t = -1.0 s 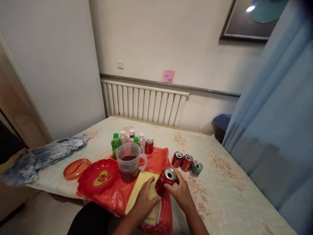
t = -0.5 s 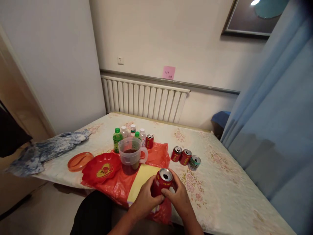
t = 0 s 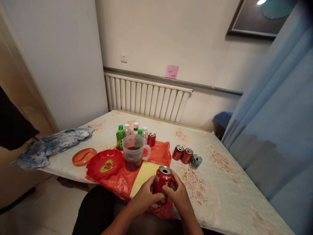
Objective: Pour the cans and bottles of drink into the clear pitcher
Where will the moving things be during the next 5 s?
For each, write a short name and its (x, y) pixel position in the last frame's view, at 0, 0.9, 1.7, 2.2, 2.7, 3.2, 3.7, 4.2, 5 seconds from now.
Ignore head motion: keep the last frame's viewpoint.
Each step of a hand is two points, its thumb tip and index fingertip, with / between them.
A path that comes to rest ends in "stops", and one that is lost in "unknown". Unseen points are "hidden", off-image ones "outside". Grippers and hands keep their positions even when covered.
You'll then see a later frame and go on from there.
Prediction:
red drink can: (162, 185) (161, 186) (161, 183) (161, 185) (161, 185) (160, 185) (162, 184) (150, 183) (122, 185)
left hand: (164, 197)/(164, 178) (163, 195)/(162, 177) (161, 195)/(159, 176) (160, 195)/(160, 177) (161, 196)/(158, 179) (161, 195)/(159, 179) (160, 198)/(156, 176) (151, 196)/(147, 175) (123, 197)/(118, 179)
right hand: (163, 187)/(167, 168) (162, 189)/(164, 171) (160, 192)/(163, 174) (163, 191)/(162, 175) (163, 191)/(162, 176) (162, 191)/(161, 177) (160, 191)/(164, 174) (159, 181)/(160, 169) (141, 143)/(142, 150)

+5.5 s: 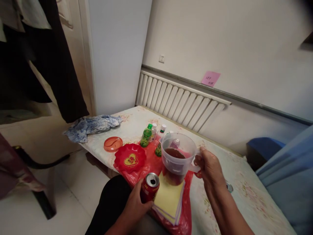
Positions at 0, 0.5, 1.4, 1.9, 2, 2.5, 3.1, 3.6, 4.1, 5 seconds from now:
red drink can: (150, 187) (162, 195) (168, 201) (168, 201) (168, 201) (167, 201) (167, 201) (167, 202) stops
clear plastic pitcher: (177, 158) (211, 209) (212, 219) (208, 218) (208, 218) (207, 216) (206, 215) (206, 215) (204, 215) (201, 211)
left hand: (148, 201)/(145, 178) (159, 209)/(159, 184) (164, 214)/(165, 189) (166, 214)/(165, 189) (166, 214)/(165, 189) (166, 214)/(165, 189) (165, 214)/(164, 189) (166, 215)/(164, 190) (166, 215)/(164, 191) (163, 214)/(162, 190)
right hand: (201, 147)/(201, 160) (238, 185)/(249, 212) (229, 198)/(249, 216) (224, 199)/(245, 214) (224, 198)/(245, 214) (222, 196)/(242, 212) (221, 195)/(241, 211) (221, 196)/(241, 210) (220, 195)/(240, 209) (216, 192)/(234, 207)

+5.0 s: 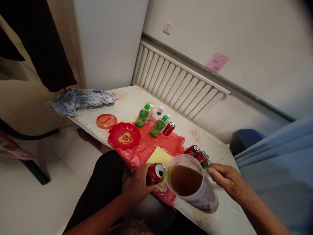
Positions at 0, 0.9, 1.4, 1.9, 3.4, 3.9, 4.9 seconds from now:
red drink can: (156, 174) (144, 167) (145, 166) (154, 167) (214, 186) (223, 178) (221, 173)
clear plastic pitcher: (190, 182) (165, 137) (155, 134) stops
left hand: (154, 184)/(154, 165) (142, 178)/(143, 160) (142, 177)/(142, 160) (150, 177)/(148, 160) (168, 164)/(168, 158) stops
right hand: (206, 168)/(219, 180) (184, 136)/(183, 145) (171, 134)/(170, 141) (179, 148)/(178, 145) (209, 185)/(214, 181) (218, 177)/(225, 178) (213, 176)/(218, 175)

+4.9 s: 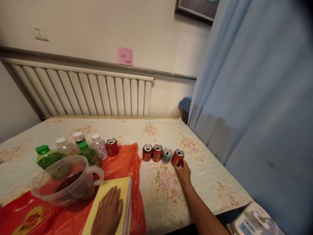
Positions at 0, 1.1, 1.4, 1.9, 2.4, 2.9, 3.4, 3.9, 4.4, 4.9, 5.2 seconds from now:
red drink can: (112, 147) (112, 147) (112, 147) (112, 147) (112, 147) (112, 147) (112, 147) (112, 147) (112, 147) (111, 150) (118, 151)
left hand: (120, 201)/(119, 190) (120, 201)/(119, 191) (120, 201)/(119, 190) (120, 201)/(119, 190) (120, 200)/(119, 190) (120, 201)/(119, 190) (119, 201)/(120, 191) (117, 204)/(119, 193) (115, 206)/(118, 194) (121, 203)/(123, 195) (119, 204)/(121, 194)
right hand: (175, 165)/(180, 159) (174, 163)/(178, 158) (174, 163)/(178, 158) (174, 163)/(178, 159) (174, 163)/(178, 158) (175, 164)/(178, 159) (175, 166)/(178, 160) (173, 175)/(174, 171) (121, 158)/(125, 150) (108, 150)/(109, 144) (115, 151)/(118, 142)

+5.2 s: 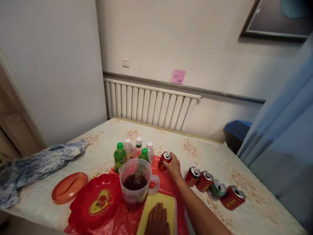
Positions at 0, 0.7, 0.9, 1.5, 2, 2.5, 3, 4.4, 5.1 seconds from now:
red drink can: (165, 161) (187, 222) outside outside outside outside outside outside outside
clear plastic pitcher: (135, 183) (135, 183) (135, 183) (135, 183) (135, 183) (135, 183) (135, 183) (141, 183) outside
left hand: (164, 220)/(166, 210) outside/(164, 216) outside/(171, 223) outside outside outside outside outside outside
right hand: (165, 161)/(168, 153) outside/(196, 206) outside/(189, 222) outside outside outside (179, 218)/(175, 210) (162, 169)/(163, 183) (229, 208)/outside

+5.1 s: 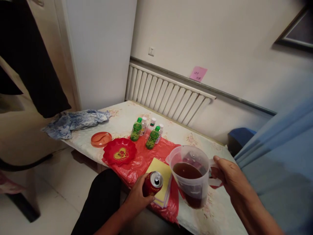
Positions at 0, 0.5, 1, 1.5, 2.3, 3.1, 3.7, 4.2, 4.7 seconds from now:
red drink can: (153, 184) (157, 187) stops
clear plastic pitcher: (190, 176) (199, 196) (198, 200) (195, 198) (193, 196) (192, 197) (192, 197) (190, 196) (189, 194)
left hand: (150, 197)/(150, 174) (155, 200)/(155, 177) (158, 203)/(157, 179) stops
right hand: (212, 156)/(216, 174) (220, 174)/(228, 193) (216, 179)/(228, 197) (210, 179)/(223, 195) (207, 179)/(221, 193) (207, 179)/(223, 192) (208, 179)/(222, 191) (206, 178)/(221, 191) (204, 177)/(218, 189)

